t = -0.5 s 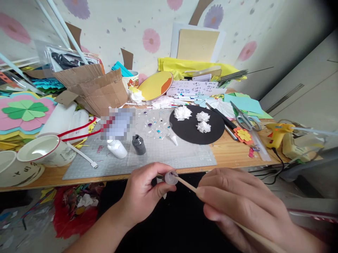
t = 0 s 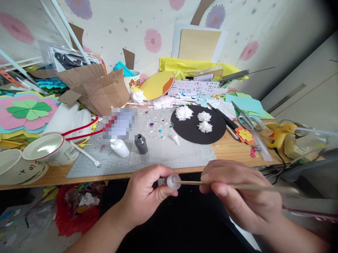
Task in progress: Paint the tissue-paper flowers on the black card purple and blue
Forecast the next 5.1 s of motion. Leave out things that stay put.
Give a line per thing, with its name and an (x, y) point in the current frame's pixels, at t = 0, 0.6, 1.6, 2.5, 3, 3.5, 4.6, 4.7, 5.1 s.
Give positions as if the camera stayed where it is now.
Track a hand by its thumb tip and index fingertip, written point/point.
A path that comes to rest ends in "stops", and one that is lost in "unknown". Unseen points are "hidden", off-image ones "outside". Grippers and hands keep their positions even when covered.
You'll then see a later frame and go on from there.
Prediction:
wooden craft stick: (232, 186) (205, 163) (72, 213) (52, 225) (59, 220) (62, 223) (62, 225) (66, 221) (167, 181)
translucent nozzle cap: (174, 182) (171, 185) outside (10, 250) (15, 247) (14, 242) (40, 222) (43, 221) (61, 217)
left hand: (182, 189)/(176, 178) (178, 195)/(175, 183) outside/(47, 245) (7, 252)/(17, 245) (12, 245)/(21, 244) (5, 242)/(14, 247) (39, 216)/(39, 214) (36, 217)/(33, 213) (70, 213)/(72, 207)
right hand: (212, 185)/(202, 187) (206, 151)/(204, 163) (72, 194)/(78, 203) (35, 238)/(34, 235) (42, 231)/(41, 232) (53, 228)/(39, 238) (61, 230)/(28, 249) (63, 228)/(36, 241) (156, 182)/(150, 186)

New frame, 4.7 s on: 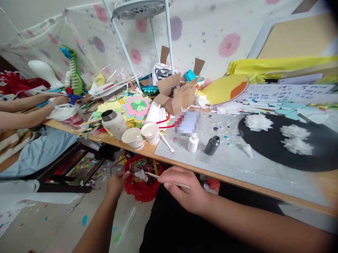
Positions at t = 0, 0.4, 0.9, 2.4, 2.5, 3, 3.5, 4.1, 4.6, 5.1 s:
wooden craft stick: (168, 181) (271, 188) (263, 169) (265, 153) (285, 161) outside outside outside outside (297, 159)
white paint bottle: (193, 143) (193, 143) (193, 143) (211, 160) (222, 164) (263, 187) (273, 178) (292, 183) (272, 189) (197, 149)
translucent nozzle cap: (135, 174) (148, 176) (219, 159) (232, 150) (247, 155) (316, 191) (320, 179) outside (334, 196) (194, 143)
left hand: (129, 169)/(127, 166) (153, 176)/(151, 173) (215, 156)/(215, 160) (221, 164)/(220, 154) (234, 170)/(231, 159) (281, 199)/(279, 181) (269, 179)/(285, 171) (282, 179)/(299, 172) (291, 202)/(281, 186) (202, 152)/(196, 142)
right hand: (166, 184)/(156, 184) (249, 183)/(253, 184) (231, 174)/(243, 154) (228, 156)/(230, 150) (242, 165)/(242, 153) (306, 201)/(288, 185) (314, 182)/(307, 179) outside/(332, 182) (333, 208)/(316, 193) (263, 157)/(258, 145)

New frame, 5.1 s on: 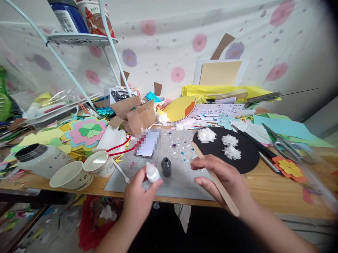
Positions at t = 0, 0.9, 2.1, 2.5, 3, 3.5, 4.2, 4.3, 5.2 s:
wooden craft stick: (215, 179) (201, 160) (211, 214) hidden (204, 226) outside (156, 201) (150, 205) (100, 217)
white paint bottle: (153, 176) (149, 166) stops
translucent nozzle cap: (151, 169) (146, 159) stops
translucent nozzle cap: hidden hidden (184, 196) (158, 199) (156, 215) (149, 212) (130, 219) (126, 219) (82, 238)
left hand: (159, 177)/(154, 167) (168, 169)/(160, 159) (188, 198)/(184, 189) (161, 200)/(158, 194) (162, 216)/(161, 210) (152, 214)/(153, 204) (136, 222)/(136, 211) (131, 222)/(132, 212) (89, 239)/(95, 226)
right hand: (193, 181)/(191, 168) (198, 163)/(198, 161) (195, 206)/(192, 203) outside/(189, 234) (178, 224)/(164, 233) (165, 245)/(147, 241) (147, 197)/(143, 205) (143, 200)/(139, 208) (96, 212)/(96, 219)

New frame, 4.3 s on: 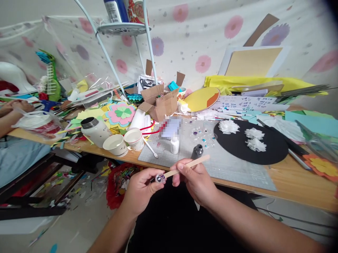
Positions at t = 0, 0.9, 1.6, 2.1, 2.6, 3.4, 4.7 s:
wooden craft stick: (186, 167) (148, 170) (130, 169) (182, 191) (276, 179) (334, 189) (294, 165)
translucent nozzle cap: (160, 179) (129, 186) (96, 191) (117, 179) (225, 171) (250, 169) (232, 177)
left hand: (164, 182)/(163, 175) (132, 188)/(134, 181) (104, 191)/(101, 186) (109, 178)/(126, 173) (224, 167)/(225, 164) (247, 163)/(254, 165) (235, 172)/(233, 174)
right hand: (178, 163)/(173, 170) (142, 167)/(139, 174) (115, 171)/(118, 173) (173, 192)/(164, 188) (253, 181)/(246, 176) (296, 183)/(296, 176) (299, 170)/(282, 161)

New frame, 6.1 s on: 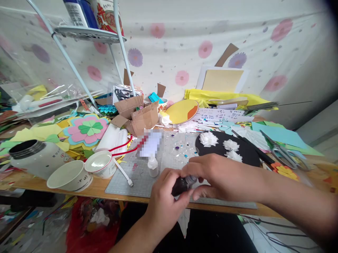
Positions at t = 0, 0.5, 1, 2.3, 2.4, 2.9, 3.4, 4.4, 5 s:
black paint bottle: (180, 186) (189, 200) (197, 199) (189, 186) (191, 182) (212, 190) (214, 160) (201, 138) (201, 138)
translucent nozzle cap: (191, 180) (205, 196) (212, 194) (198, 177) (195, 172) (210, 173) (224, 162) hidden (199, 154)
tiny clear tip cap: hidden hidden hidden (208, 168) (202, 176) hidden hidden (190, 173) (190, 173)
left hand: (186, 188)/(186, 181) (193, 203)/(193, 198) (195, 199)/(198, 194) (200, 189)/(193, 188) (197, 183)/(194, 181) (220, 188)/(218, 176) (207, 161)/(213, 180) (203, 146)/(197, 141) (205, 147)/(197, 142)
right hand: (188, 193)/(185, 185) (200, 206)/(208, 203) (206, 199)/(203, 197) (208, 173)/(207, 174) (205, 177)/(201, 177) (213, 175)/(202, 175) (211, 167)/(208, 152) (194, 140)/(196, 139) (194, 140)/(197, 141)

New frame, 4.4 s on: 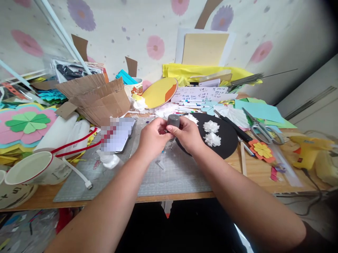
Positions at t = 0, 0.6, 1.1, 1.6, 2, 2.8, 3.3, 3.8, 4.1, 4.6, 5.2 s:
black paint bottle: (173, 123) (172, 124) (172, 125) (173, 123) (169, 125) (165, 129) (164, 125) (140, 136) (129, 148) (141, 166) (148, 183)
translucent nozzle cap: hidden (171, 143) (171, 143) (171, 142) hidden hidden hidden (163, 137) (157, 143) (169, 162) (176, 180)
tiny clear tip cap: (161, 165) (161, 165) (161, 165) (161, 165) (161, 165) (161, 165) (161, 165) (167, 164) (172, 164) (184, 162) (185, 182)
left hand: (176, 133)/(170, 127) (177, 134)/(169, 128) (176, 134)/(168, 130) (175, 133)/(169, 127) (170, 135)/(164, 130) (167, 139)/(159, 136) (168, 136)/(161, 128) (154, 141)/(136, 125) (148, 150)/(126, 141) (155, 168)/(137, 157) (160, 190)/(145, 175)
right hand: (165, 127)/(168, 126) (164, 126)/(170, 128) (163, 126)/(170, 129) (164, 126)/(170, 126) (159, 128)/(167, 129) (155, 132)/(166, 136) (160, 130)/(162, 125) (162, 171)/(163, 166) (159, 169)/(159, 168) (182, 162)/(181, 159) (181, 180)/(186, 190)

